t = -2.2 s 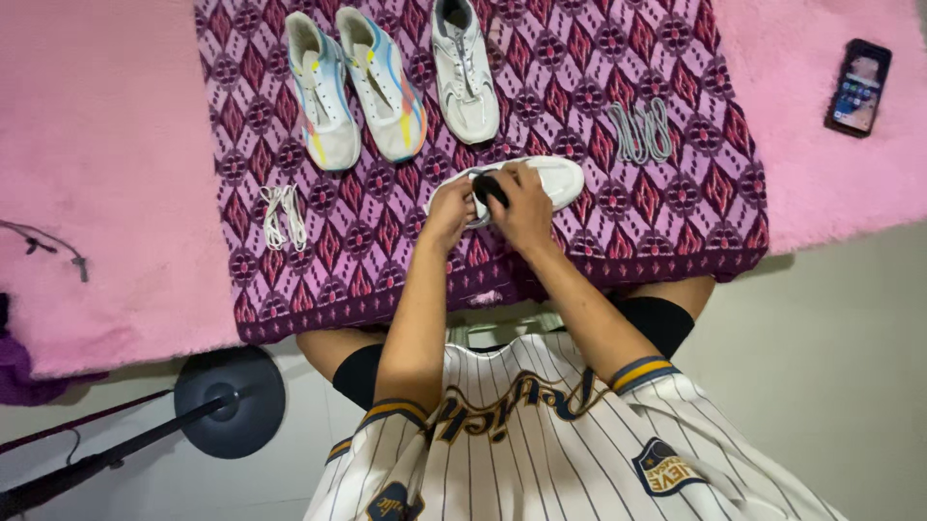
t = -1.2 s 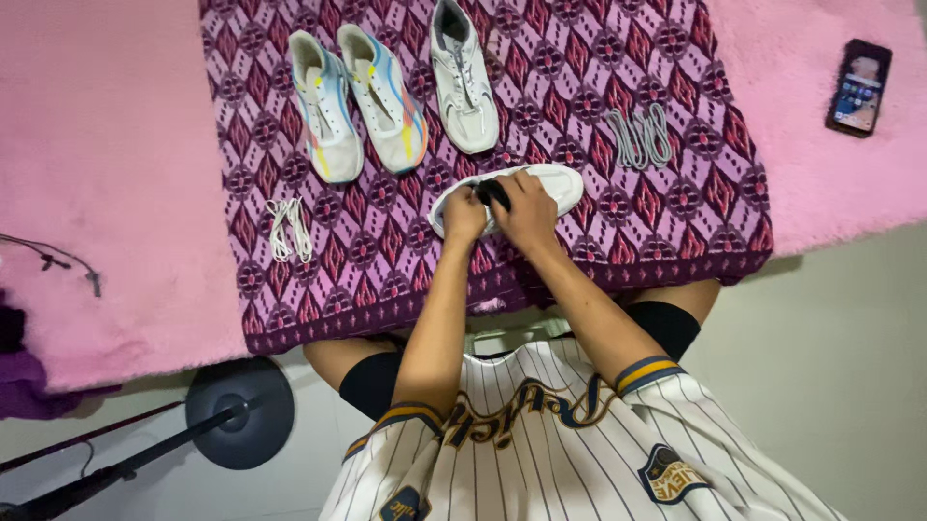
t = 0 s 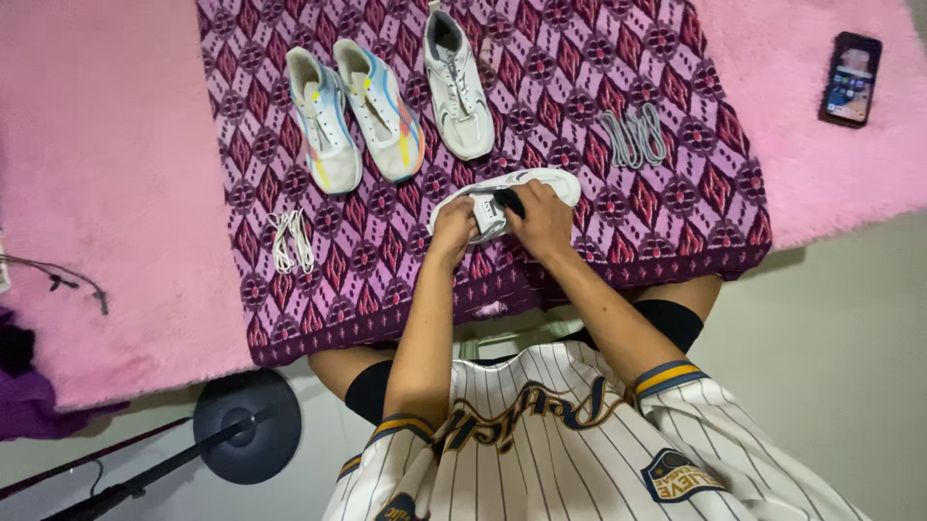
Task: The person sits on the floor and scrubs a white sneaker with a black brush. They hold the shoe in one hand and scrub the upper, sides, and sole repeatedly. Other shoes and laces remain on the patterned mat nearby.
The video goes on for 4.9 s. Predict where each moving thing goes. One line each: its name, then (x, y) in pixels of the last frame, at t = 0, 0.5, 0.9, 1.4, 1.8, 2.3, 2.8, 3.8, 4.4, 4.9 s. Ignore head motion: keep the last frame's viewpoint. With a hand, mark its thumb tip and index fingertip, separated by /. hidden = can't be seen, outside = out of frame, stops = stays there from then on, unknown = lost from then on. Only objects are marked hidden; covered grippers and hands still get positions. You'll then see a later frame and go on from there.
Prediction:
black brush: (508, 201) (569, 172) (482, 208) (565, 187) (472, 219) (513, 199) (566, 175) (577, 168) (522, 197) (576, 171)
left hand: (470, 200)/(480, 201) (466, 195)/(483, 194) (454, 188)/(476, 191) (462, 188)/(487, 192) (455, 188)/(480, 194) stops
right hand: (506, 211)/(511, 192) (571, 176)/(582, 161) (486, 215)/(491, 189) (576, 189)/(586, 172) (479, 227)/(479, 204) (524, 207)/(524, 187) (571, 174)/(579, 161) (577, 172)/(587, 158) (532, 203)/(534, 185) (581, 168)/(592, 160)

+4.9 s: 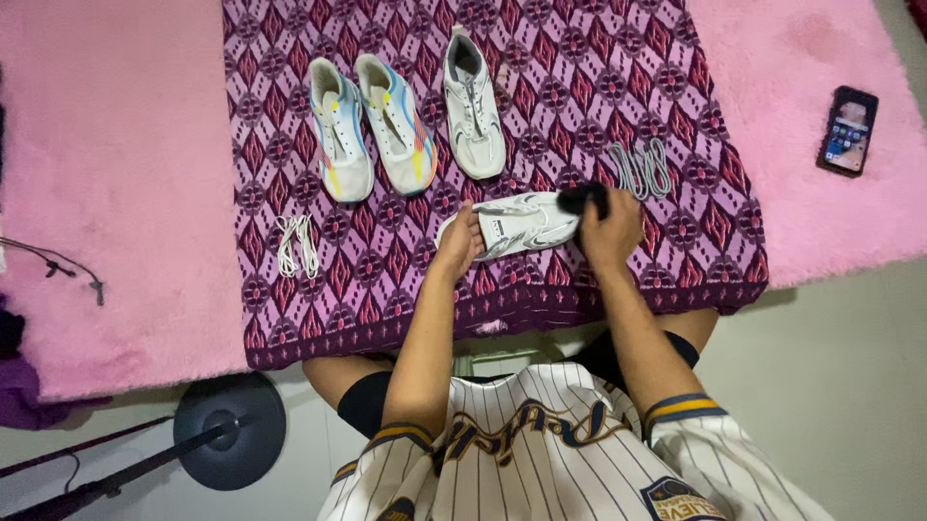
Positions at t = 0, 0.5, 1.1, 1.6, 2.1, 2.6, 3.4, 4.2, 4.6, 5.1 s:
black brush: (584, 200) (536, 210) (537, 206) (533, 223) (557, 205) (515, 228) (492, 251) (542, 210) (512, 225) (596, 202)
right hand: (588, 197)/(599, 190) (546, 211)/(555, 201) (547, 208)/(554, 199) (542, 232)/(544, 211) (563, 206)/(572, 195) (523, 239)/(527, 216) (502, 257)/(501, 235) (551, 214)/(556, 196) (519, 232)/(524, 211) (597, 203)/(606, 193)

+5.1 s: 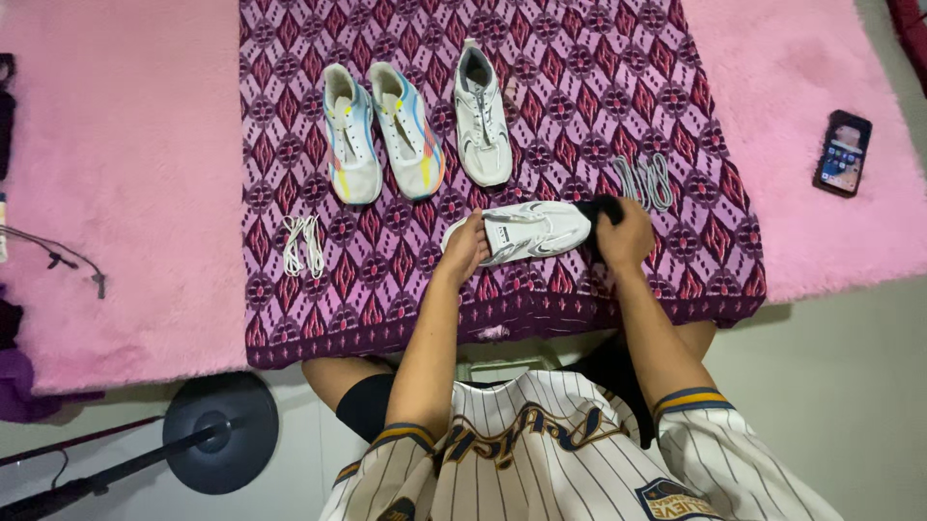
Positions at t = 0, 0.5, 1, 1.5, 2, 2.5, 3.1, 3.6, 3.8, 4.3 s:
black brush: (600, 211) (510, 207) (582, 198) (498, 237) (570, 219) (487, 234) (581, 210) (502, 230) (550, 220) (586, 208)
left hand: (477, 211)/(497, 220) (477, 213)/(494, 219) (479, 207)/(499, 216) (474, 210)/(493, 215) (476, 208)/(496, 218) (461, 203)/(486, 217) (468, 203)/(496, 220) (465, 206)/(493, 220) (472, 202)/(494, 218) (424, 229)/(436, 223)
right hand: (601, 212)/(610, 202) (516, 215)/(520, 196) (587, 195)/(597, 188) (509, 244)/(511, 222) (581, 225)/(586, 211) (490, 241)/(493, 223) (591, 213)/(603, 208) (510, 238)/(514, 214) (563, 228)/(567, 213) (591, 205)/(600, 203)

